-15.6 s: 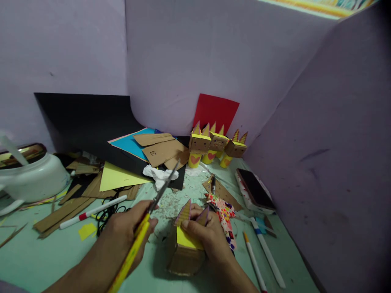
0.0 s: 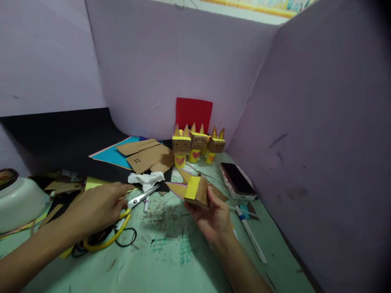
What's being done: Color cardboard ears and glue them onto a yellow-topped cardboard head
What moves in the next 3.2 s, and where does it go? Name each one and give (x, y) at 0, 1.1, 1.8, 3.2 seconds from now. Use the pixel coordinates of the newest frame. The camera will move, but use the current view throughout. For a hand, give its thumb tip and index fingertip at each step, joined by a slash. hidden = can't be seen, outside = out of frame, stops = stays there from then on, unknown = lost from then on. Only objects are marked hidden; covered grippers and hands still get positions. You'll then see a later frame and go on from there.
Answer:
yellow-topped cardboard head with ears: (195, 190) (186, 197) (174, 198) (165, 214)
right hand: (206, 185)/(201, 182) (198, 194)/(192, 188) (178, 214)/(182, 186) (176, 202)/(173, 201)

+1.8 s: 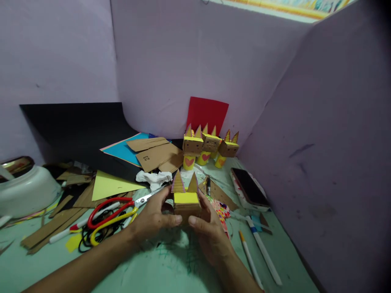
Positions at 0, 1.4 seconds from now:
yellow-topped cardboard head with ears: (186, 203) (175, 218)
left hand: (185, 218)/(187, 188) (174, 205)/(174, 209)
right hand: (190, 221)/(194, 190) (186, 206)/(183, 205)

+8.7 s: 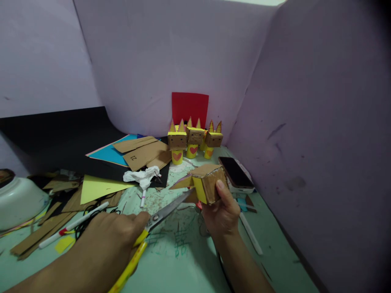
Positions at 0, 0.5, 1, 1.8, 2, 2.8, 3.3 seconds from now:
yellow-topped cardboard head with ears: (205, 186) (208, 180) (191, 178) (170, 203) (171, 207) stops
right hand: (218, 180)/(213, 169) (223, 176)/(217, 168) (201, 187)/(198, 175) (181, 199)/(178, 191) (176, 200)/(174, 194) (187, 193)/(189, 187) (179, 194)/(179, 195)

